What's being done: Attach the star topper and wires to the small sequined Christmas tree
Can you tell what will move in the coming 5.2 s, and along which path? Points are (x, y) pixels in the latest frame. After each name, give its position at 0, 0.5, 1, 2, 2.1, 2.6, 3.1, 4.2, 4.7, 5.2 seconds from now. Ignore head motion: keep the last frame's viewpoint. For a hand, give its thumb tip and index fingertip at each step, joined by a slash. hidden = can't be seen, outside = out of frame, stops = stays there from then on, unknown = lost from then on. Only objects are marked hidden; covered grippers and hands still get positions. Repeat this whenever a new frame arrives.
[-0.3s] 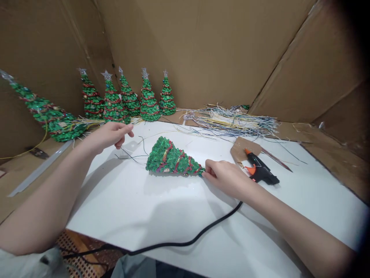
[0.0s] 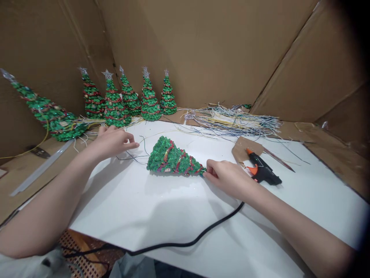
bunch of thin wires: (138, 155) (141, 155) (145, 143) (147, 140) (149, 140) (151, 144) (151, 140) (148, 137) (146, 136) (143, 135)
left hand: (140, 145)/(133, 148) (148, 152)/(143, 157) (141, 133)/(142, 136) (140, 123)/(156, 126) (146, 133)/(158, 126) (153, 137)/(151, 130) (155, 138)/(154, 136) (154, 138)/(151, 137) (152, 139)/(150, 139) (152, 140)/(152, 141)
right hand: (209, 173)/(213, 177) (210, 173)/(214, 177) (210, 171)/(215, 176) (210, 171)/(213, 176) (209, 171)/(212, 176) (208, 173)/(209, 175) (209, 171)/(206, 171) (211, 169)/(208, 173) (215, 169)/(207, 173) (207, 176)/(204, 176)

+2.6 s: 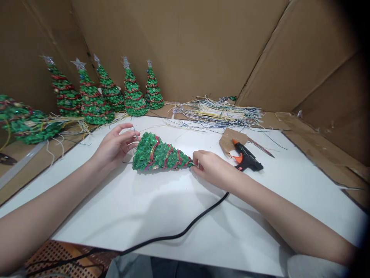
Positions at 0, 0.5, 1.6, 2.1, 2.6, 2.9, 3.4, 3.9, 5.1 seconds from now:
small green sequined Christmas tree: (157, 154) (157, 154) (158, 154) (157, 153) (155, 154) (155, 154) (154, 156) (151, 160) (154, 157)
bunch of thin wires: (130, 141) (130, 136) (125, 132) (123, 132) (121, 131) (121, 130) (122, 130) (117, 133) (117, 138)
left hand: (137, 134)/(134, 127) (139, 134)/(138, 133) (138, 134)/(134, 134) (136, 136)/(134, 136) (136, 137)/(137, 138) (135, 137)/(135, 138) (134, 137)/(133, 138) (130, 132)/(134, 136) (140, 133)/(147, 137)
right hand: (196, 166)/(197, 168) (197, 164)/(194, 165) (198, 162)/(196, 166) (203, 162)/(195, 166) (194, 169)/(192, 169) (191, 171)/(188, 172) (193, 172)/(191, 178) (194, 168)/(190, 172) (193, 164)/(194, 166)

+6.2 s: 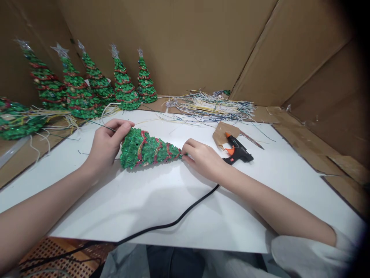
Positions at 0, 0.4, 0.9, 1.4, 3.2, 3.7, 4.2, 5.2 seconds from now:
bunch of thin wires: (104, 125) (100, 122) (105, 123) (105, 125) (106, 139) (109, 142) (104, 140) (101, 134)
left hand: (132, 125)/(134, 127) (131, 125)/(129, 127) (133, 128)/(129, 130) (134, 127)/(129, 130) (132, 136)/(132, 144) (126, 146)/(122, 146) (130, 144)/(123, 147) (133, 134)/(135, 134)

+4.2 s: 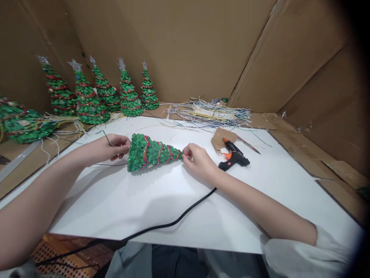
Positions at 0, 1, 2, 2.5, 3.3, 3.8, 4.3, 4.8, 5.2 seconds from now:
small green sequined Christmas tree: (150, 153) (152, 150) (152, 147) (152, 146) (154, 149) stops
bunch of thin wires: (112, 144) (110, 139) (125, 121) (120, 122) (116, 145) (132, 146) (128, 151) (126, 146) (118, 140)
left hand: (134, 148)/(129, 151) (137, 139)/(139, 139) (140, 136)/(139, 135) (136, 133)/(136, 132) (93, 116)/(91, 106) (131, 147)/(136, 145) (127, 146)/(130, 148) (125, 144)/(128, 147) (116, 132)/(116, 136)

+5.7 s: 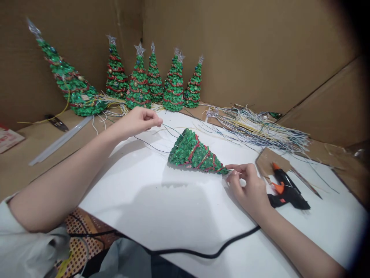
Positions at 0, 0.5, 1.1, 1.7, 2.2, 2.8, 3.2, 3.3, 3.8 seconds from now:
bunch of thin wires: (164, 133) (163, 132) (164, 132) (169, 140) (169, 138) (170, 139) (170, 138) (170, 139) (171, 135)
left hand: (164, 122)/(159, 129) (162, 121)/(158, 126) (162, 119)/(160, 122) (175, 142)/(176, 134) (170, 136)/(170, 136) (169, 135)/(170, 134) (168, 134)/(170, 134) (169, 133)/(170, 134) (170, 131)/(173, 132)
right hand: (232, 173)/(235, 174) (232, 171)/(236, 173) (226, 171)/(227, 175) stops

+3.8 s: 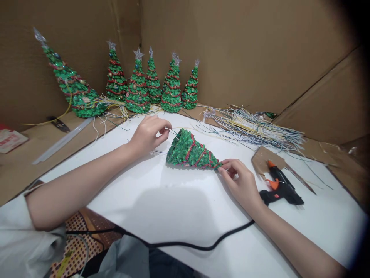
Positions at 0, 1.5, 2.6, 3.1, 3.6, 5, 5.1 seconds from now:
bunch of thin wires: (169, 134) (163, 134) (165, 139) (165, 140) (159, 155) (166, 156) (166, 156)
left hand: (168, 130)/(170, 132) (156, 116)/(159, 116) (164, 127)/(167, 117) (168, 142)/(166, 110) (167, 147)/(170, 111) (161, 161)/(164, 155) (161, 160)/(164, 155)

